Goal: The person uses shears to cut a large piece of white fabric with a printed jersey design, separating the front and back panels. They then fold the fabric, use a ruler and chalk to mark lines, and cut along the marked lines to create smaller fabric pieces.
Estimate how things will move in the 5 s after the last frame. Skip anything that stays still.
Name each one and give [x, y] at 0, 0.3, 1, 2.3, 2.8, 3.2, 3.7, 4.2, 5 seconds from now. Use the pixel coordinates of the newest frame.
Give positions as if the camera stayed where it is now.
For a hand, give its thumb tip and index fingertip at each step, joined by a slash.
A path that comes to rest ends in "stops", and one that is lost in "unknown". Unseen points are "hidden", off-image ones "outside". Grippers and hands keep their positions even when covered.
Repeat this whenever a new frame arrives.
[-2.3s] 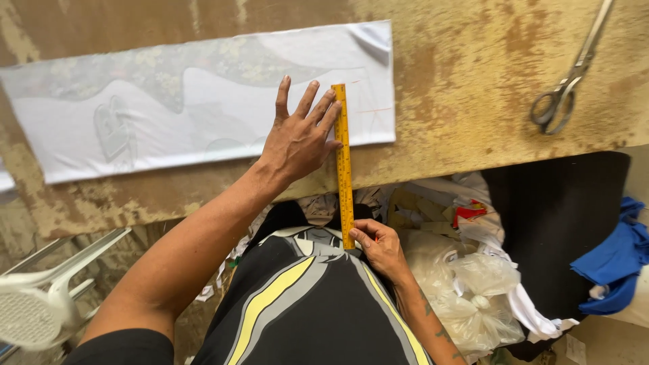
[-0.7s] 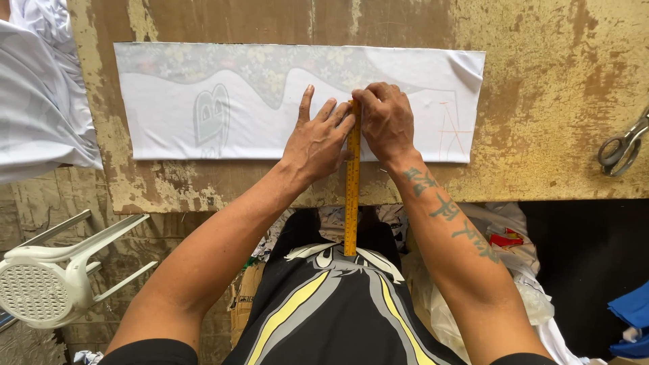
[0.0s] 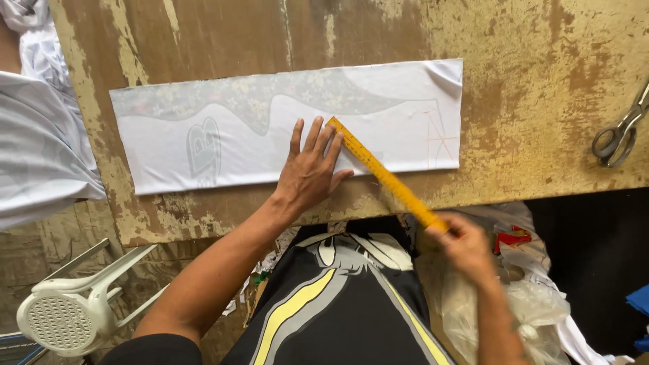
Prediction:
yellow ruler: [388, 177] [415, 126] [421, 120] [417, 118] [414, 119] [419, 119] [420, 118] [440, 125] [323, 108]
orange tailor's chalk: hidden hidden hidden hidden [484, 106] [340, 111] [332, 115] [345, 143] [365, 187]
left hand: [354, 171]/[342, 134] [363, 163]/[351, 126] [380, 162]/[360, 129] [377, 162]/[369, 130] [380, 168]/[371, 131] [378, 171]/[366, 139] [384, 168]/[368, 139] [395, 177]/[385, 141] [316, 126]/[313, 85]
right hand: [426, 230]/[431, 223] [480, 137]/[492, 119] [482, 123]/[485, 109] [475, 118]/[480, 105] [494, 94]/[484, 86] [350, 108]/[339, 103] [351, 113]/[340, 115] [543, 113]/[547, 104] [337, 185]/[356, 175]

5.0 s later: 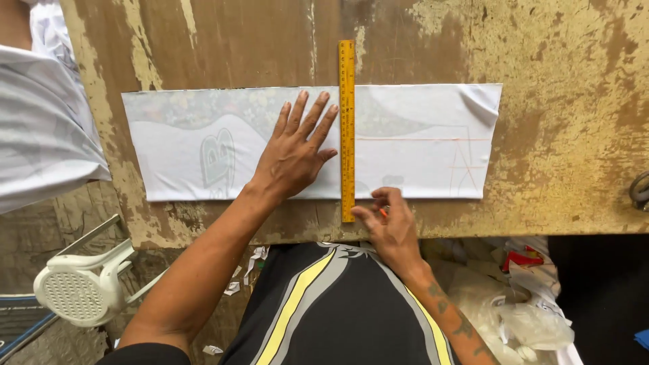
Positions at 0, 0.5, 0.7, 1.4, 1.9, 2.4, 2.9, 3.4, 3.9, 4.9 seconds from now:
yellow ruler: [347, 132] [350, 128] [350, 128] [347, 126] [349, 122] [505, 3] outside stops
orange tailor's chalk: [382, 213] [405, 173] [388, 137] [364, 80] [364, 232] [482, 248] [523, 115] [436, 124] [426, 132] [385, 49]
left hand: [337, 147]/[338, 106] [347, 151]/[353, 107] [348, 151]/[354, 107] [347, 149]/[351, 104] [347, 149]/[351, 102] outside [471, 190]/[469, 167] [462, 170]/[462, 157] [464, 164]/[465, 147] [459, 168]/[460, 145]
right hand: [354, 208]/[374, 197] [403, 172]/[408, 162] [389, 136]/[391, 130] [364, 74]/[365, 71] [357, 231]/[363, 231] [489, 245]/[486, 247] [531, 122]/[528, 110] [438, 131]/[438, 119] [427, 136]/[429, 127] [381, 49]/[398, 50]

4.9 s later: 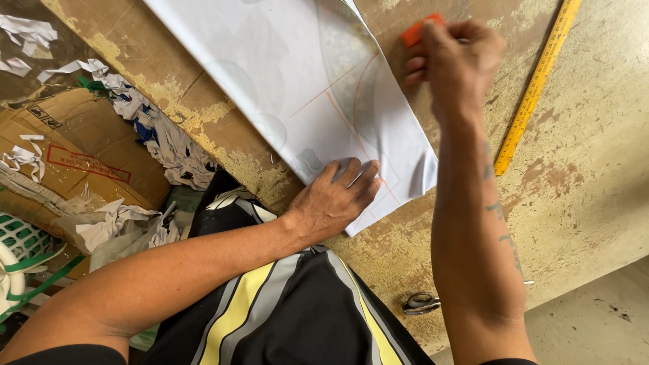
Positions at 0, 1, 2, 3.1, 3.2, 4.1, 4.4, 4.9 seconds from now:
orange tailor's chalk: [420, 30] [477, 173] stops
large metal shears: [428, 302] [455, 290] [266, 257] [267, 254] [262, 250] [265, 218] [269, 208] [285, 190]
left hand: [353, 192]/[374, 176] [338, 151]/[364, 144] [340, 183]/[386, 167] [338, 180]/[384, 167] [340, 180]/[385, 166] [343, 184]/[389, 167] [344, 180]/[387, 163] [351, 171]/[388, 159]
right hand: [420, 24]/[430, 44] [413, 290]/[438, 300] [227, 293]/[267, 272] [224, 284]/[265, 270] [220, 279]/[263, 261] [209, 235]/[258, 235] [213, 211]/[263, 223] [245, 187]/[269, 198]

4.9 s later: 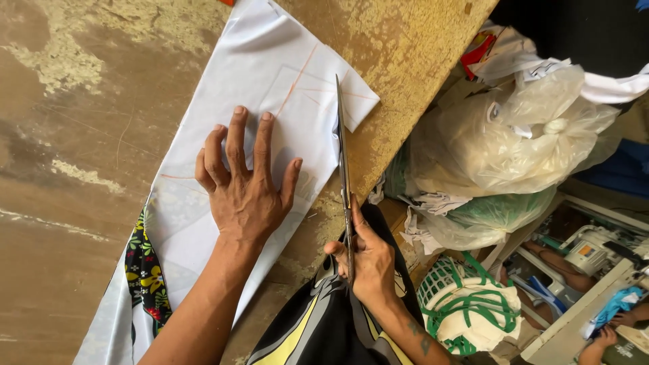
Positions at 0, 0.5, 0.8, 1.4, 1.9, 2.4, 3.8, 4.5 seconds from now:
large metal shears: [345, 188] [340, 170] [382, 145] [443, 95] [410, 103] [412, 109] outside outside
white printed jersey fabric: [208, 198] [208, 198] [208, 198] [208, 198] [208, 198] [208, 198] [246, 232] [230, 230]
left hand: [297, 157]/[265, 118] [294, 156]/[267, 119] [296, 157]/[269, 115] [362, 170]/[344, 157] [373, 162]/[346, 150] [374, 165]/[346, 151] [276, 233]/[260, 236] [143, 261]/[109, 249]
right hand: [347, 235]/[356, 203] [327, 233]/[349, 184] [369, 200]/[392, 159] [511, 139]/[471, 89] [463, 132]/[426, 90] [453, 142]/[421, 96] outside [234, 101]/[209, 78]

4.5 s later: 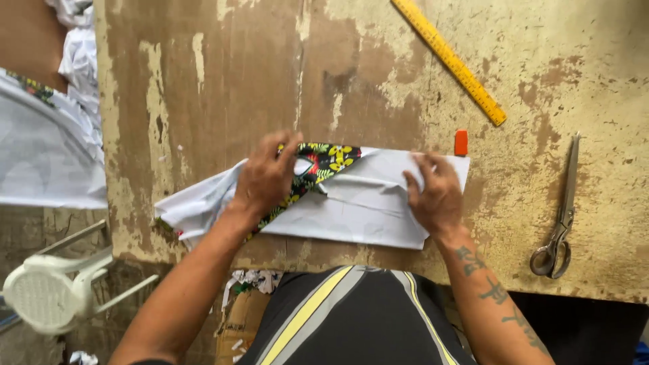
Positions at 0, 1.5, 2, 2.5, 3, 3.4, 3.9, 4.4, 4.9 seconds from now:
left hand: [292, 156]/[300, 137] [306, 172]/[316, 150] [302, 170]/[302, 169] [308, 149]/[307, 147] [313, 149]/[308, 144] [310, 152]/[308, 145] [329, 193]/[332, 175] [333, 228]/[337, 199] [354, 245]/[359, 220]
right hand: [404, 172]/[411, 156] [419, 179]/[437, 150] [421, 207]/[426, 203] [408, 212]/[419, 205] [424, 172]/[434, 163] [431, 168]/[438, 152] [435, 187]/[435, 178] [475, 206]/[472, 196] [425, 232]/[437, 218]

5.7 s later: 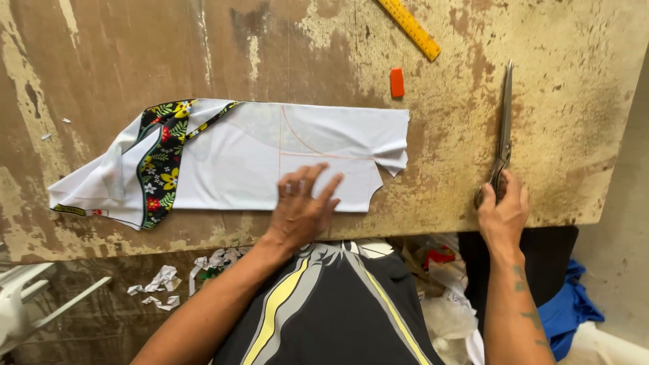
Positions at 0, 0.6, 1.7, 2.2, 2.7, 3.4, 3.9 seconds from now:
large metal shears: [503, 150] [473, 208] [434, 162] [433, 159] [431, 159] [418, 164] [398, 178]
left hand: [334, 200]/[339, 176] [358, 191]/[347, 178] [364, 191]/[338, 179] [363, 190]/[338, 179] [364, 190]/[338, 179] [360, 189]/[337, 176] [356, 192]/[337, 177]
right hand: [488, 185]/[502, 171] [529, 248]/[489, 210] [477, 188]/[444, 160] [475, 190]/[445, 157] [471, 192]/[439, 159] [458, 205]/[430, 163] [425, 223]/[408, 177]

